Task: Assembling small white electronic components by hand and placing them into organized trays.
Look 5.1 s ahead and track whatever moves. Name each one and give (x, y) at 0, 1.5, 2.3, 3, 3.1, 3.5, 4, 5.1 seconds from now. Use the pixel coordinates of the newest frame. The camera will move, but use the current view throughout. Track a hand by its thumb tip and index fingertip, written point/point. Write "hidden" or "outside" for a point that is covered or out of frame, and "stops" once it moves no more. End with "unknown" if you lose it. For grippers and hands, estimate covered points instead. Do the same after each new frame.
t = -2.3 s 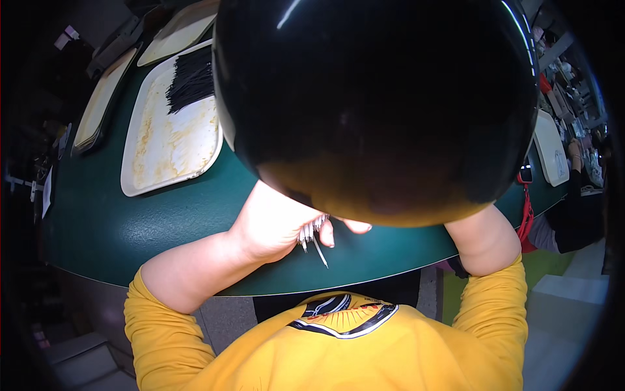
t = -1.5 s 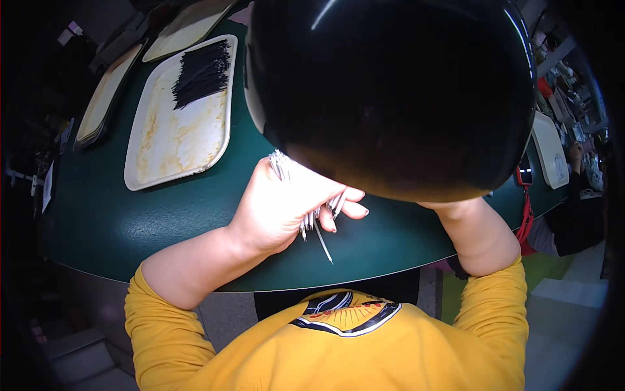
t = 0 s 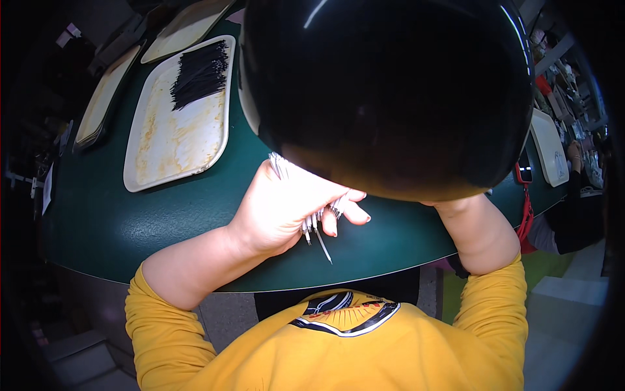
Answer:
bundle of thin white components: (285, 176) (291, 176) (287, 184) (300, 184) (289, 184) (304, 181) (315, 182) (308, 178)
left hand: (339, 183)/(355, 179) (347, 181)/(361, 176) (335, 191)/(347, 183) (356, 197)/(368, 197) (343, 193)/(355, 193) (358, 197)/(371, 196) (375, 200)/(379, 199) (359, 182)/(374, 200)
right hand: (384, 169)/(385, 182) (396, 159)/(383, 165) (370, 168)/(365, 161) (374, 162)/(371, 151) (362, 150)/(361, 132) (397, 188)/(390, 174) (401, 158)/(391, 155) (410, 138)/(397, 125)

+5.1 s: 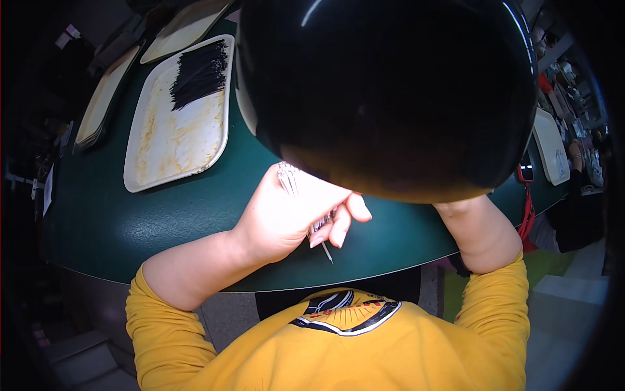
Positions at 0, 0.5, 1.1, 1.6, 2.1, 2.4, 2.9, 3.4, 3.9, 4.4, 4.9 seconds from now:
bundle of thin white components: (291, 182) (293, 176) (291, 176) (290, 179) (296, 177) (297, 177) (299, 173) (301, 173) (302, 168) (304, 166) (306, 163)
left hand: (345, 185)/(363, 204) (351, 186)/(356, 196) (349, 191)/(359, 186) (349, 189)/(357, 188) (356, 190)/(362, 197) (353, 190)/(362, 197) (356, 184)/(364, 194) (357, 182)/(360, 196) (357, 174)/(363, 188) (359, 182)/(369, 179) (342, 159)/(371, 164)
right hand: (400, 136)/(385, 122) (381, 174)/(375, 168) (372, 166)/(369, 138) (377, 171)/(384, 176) (384, 154)/(415, 170) (386, 154)/(413, 166) (382, 153)/(409, 167) (383, 149)/(412, 164) (394, 132)/(406, 150) (390, 153)/(382, 144) (409, 130)/(395, 126)

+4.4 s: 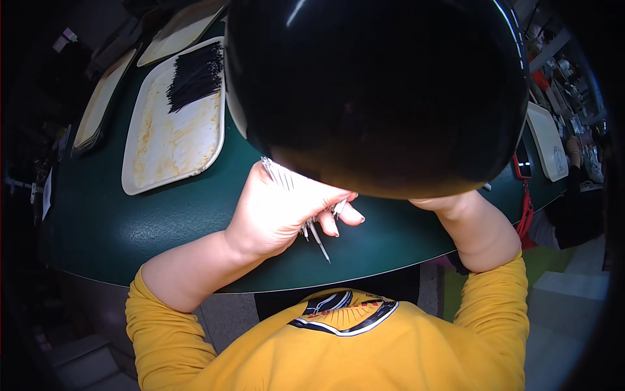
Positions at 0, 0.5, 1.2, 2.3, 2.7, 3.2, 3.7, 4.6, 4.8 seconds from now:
bundle of thin white components: (282, 177) (285, 174) (285, 174) (229, 202) (247, 197) (250, 193) (257, 190) (272, 188) (264, 191)
left hand: (338, 191)/(350, 187) (320, 168)/(352, 171) (344, 180)/(351, 196) (295, 214)/(305, 213) (308, 205)/(311, 220) (308, 200)/(310, 213) (313, 199)/(316, 211) (320, 189)/(338, 194) (297, 171)/(322, 185)
right hand: (368, 160)/(360, 151) (390, 134)/(374, 131) (365, 154)/(355, 147) (319, 171)/(331, 181) (328, 178)/(363, 185) (328, 161)/(361, 176) (335, 166)/(363, 179) (358, 175)/(344, 171) (405, 99)/(383, 89)

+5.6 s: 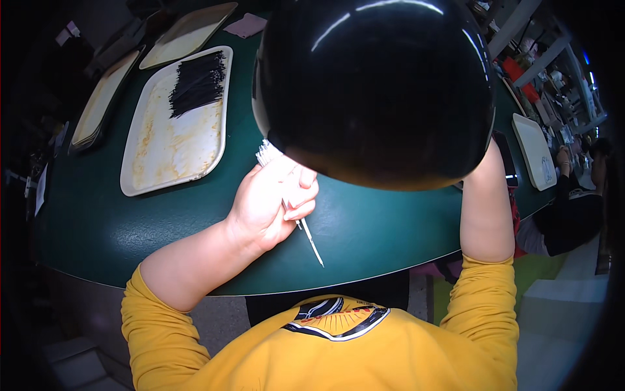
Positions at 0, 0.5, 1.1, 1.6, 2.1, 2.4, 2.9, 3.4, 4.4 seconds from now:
bundle of thin white components: (283, 178) (270, 217) (274, 210) (265, 193) (244, 185) (239, 188) (241, 190) (233, 195) (231, 192)
left hand: (284, 162)/(286, 165) (266, 166)/(292, 166) (286, 188)/(302, 170) (310, 199)/(324, 208) (294, 196)/(301, 201) (301, 204)/(305, 208) (291, 202)/(301, 202) (284, 206)/(292, 203) (287, 201)/(299, 198)
right hand: (382, 106)/(389, 78) (291, 255)/(278, 204) (283, 238)/(266, 192) (319, 177)/(307, 158) (327, 154)/(327, 121) (335, 167)/(336, 138) (325, 180)/(315, 169) (310, 180)/(296, 166) (323, 180)/(328, 181)

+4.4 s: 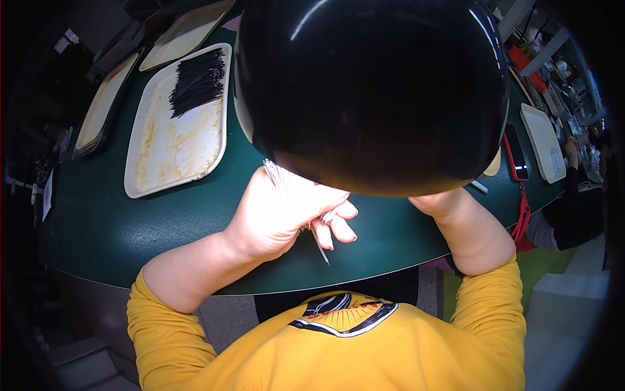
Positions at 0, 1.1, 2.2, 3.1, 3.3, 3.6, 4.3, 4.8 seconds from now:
bundle of thin white components: (281, 179) (298, 182) (298, 189) (310, 197) (302, 191) (304, 184) (312, 180) (305, 177)
left hand: (343, 193)/(353, 191) (350, 196)/(360, 195) (354, 200)/(366, 195) (365, 197)/(377, 205) (356, 198)/(370, 201) (355, 199)/(361, 200) (360, 194)/(359, 202) (358, 196)/(357, 193)
right hand: (384, 175)/(386, 177) (383, 164)/(391, 153) (389, 167)/(378, 179) (394, 165)/(388, 167) (381, 163)/(373, 170) (374, 173)/(362, 154) (388, 167)/(415, 175) (390, 157)/(412, 168)

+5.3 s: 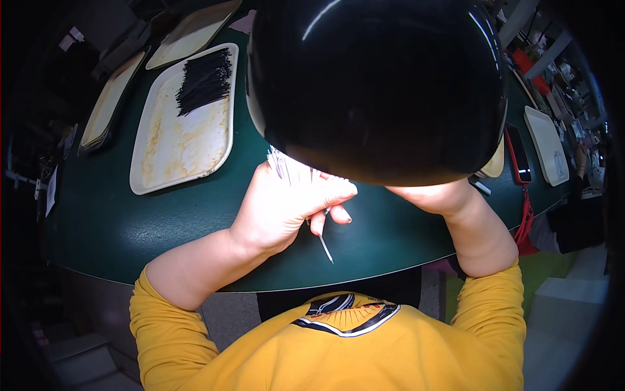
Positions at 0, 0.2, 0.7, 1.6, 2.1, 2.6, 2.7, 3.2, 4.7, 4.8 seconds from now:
bundle of thin white components: (293, 172) (287, 173) (285, 175) (289, 173) (291, 173) (277, 179) (266, 182) stops
left hand: (342, 188)/(344, 187) (340, 188)/(341, 187) (336, 185)/(341, 188) (347, 184)/(355, 182) (347, 190)/(349, 191) (329, 193)/(335, 198) (325, 193)/(330, 198) (322, 193)/(332, 196) (314, 189)/(328, 193) (315, 191)/(326, 195)
right hand: (377, 157)/(409, 169) (375, 156)/(407, 169) (365, 154)/(359, 167) (367, 163)/(361, 142) (371, 152)/(403, 165) (364, 153)/(399, 168) (356, 160)/(391, 171) (372, 143)/(382, 157) (341, 156)/(350, 173) (342, 156)/(354, 173)

